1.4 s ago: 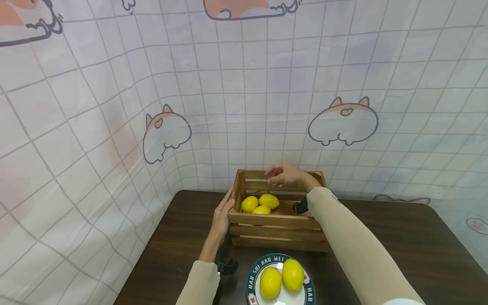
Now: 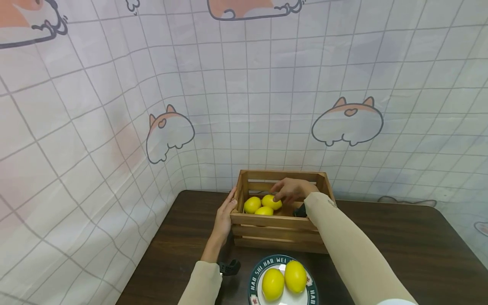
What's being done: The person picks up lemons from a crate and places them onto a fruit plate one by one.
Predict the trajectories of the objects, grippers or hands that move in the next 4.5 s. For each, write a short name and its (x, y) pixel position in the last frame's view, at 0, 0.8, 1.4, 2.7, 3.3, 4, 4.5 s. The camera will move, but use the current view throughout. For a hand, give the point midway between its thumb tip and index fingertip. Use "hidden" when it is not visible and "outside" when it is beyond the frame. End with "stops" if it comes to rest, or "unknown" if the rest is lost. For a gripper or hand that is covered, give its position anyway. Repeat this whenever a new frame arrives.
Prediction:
yellow lemon: (271, 202) (271, 202) (271, 203) (270, 204) (269, 201) (271, 198) (268, 212)

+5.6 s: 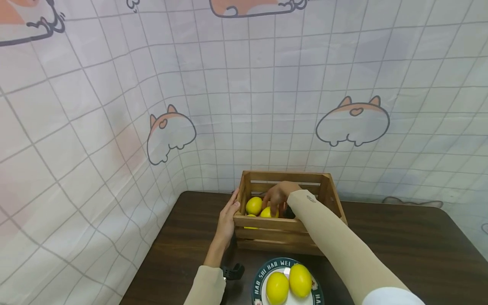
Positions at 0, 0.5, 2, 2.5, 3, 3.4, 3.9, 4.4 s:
yellow lemon: (269, 213) (272, 213) (288, 197) (294, 210) (300, 225) (305, 241) (308, 268) (304, 293)
right hand: (265, 210) (266, 210) (284, 196) (289, 208) (295, 223) (300, 237) (302, 263) (298, 285)

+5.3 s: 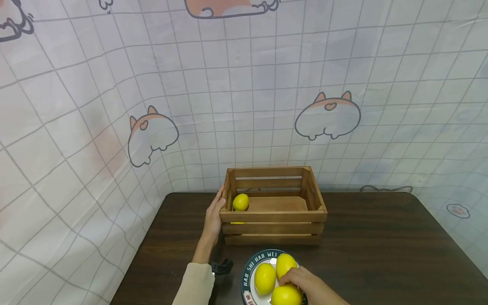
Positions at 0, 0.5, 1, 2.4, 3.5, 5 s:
right hand: (279, 291) (280, 295) (278, 293) (262, 209) (233, 171) (239, 191)

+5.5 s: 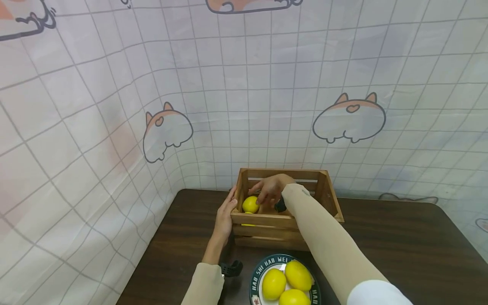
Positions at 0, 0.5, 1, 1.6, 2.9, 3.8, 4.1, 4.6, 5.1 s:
yellow lemon: (251, 205) (250, 205) (250, 205) (251, 205) (255, 202) (250, 191) (253, 206) stops
right hand: (251, 197) (249, 199) (248, 202) (248, 202) (253, 196) (258, 185) (260, 191) (252, 201) (250, 203)

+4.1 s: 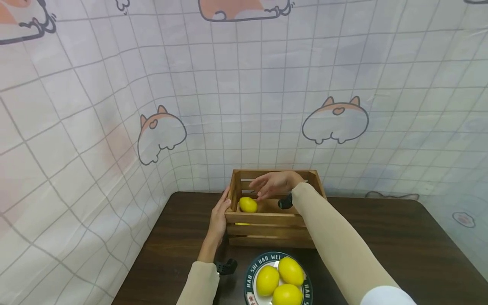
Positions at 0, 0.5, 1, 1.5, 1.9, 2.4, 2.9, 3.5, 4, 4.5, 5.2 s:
yellow lemon: (248, 205) (248, 205) (246, 207) (249, 199) (256, 194) (262, 190) (267, 192) (275, 202) (281, 218) (287, 233) (279, 248)
right hand: (253, 191) (246, 201) (243, 204) (247, 197) (253, 192) (258, 187) (263, 190) (270, 200) (276, 214) (282, 228) (275, 243)

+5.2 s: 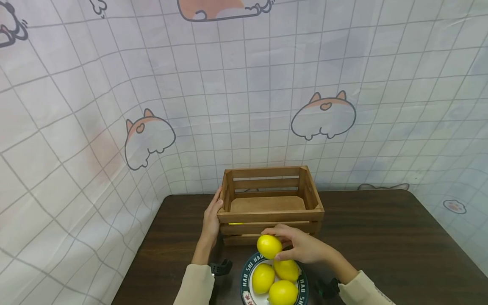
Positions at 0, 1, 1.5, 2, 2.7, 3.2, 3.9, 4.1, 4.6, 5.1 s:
yellow lemon: (269, 247) (265, 252) (267, 255) (265, 259) stops
right hand: (266, 241) (261, 245) (263, 250) (266, 251) (267, 244) (264, 223) (242, 192) (239, 189) (235, 188) (235, 196)

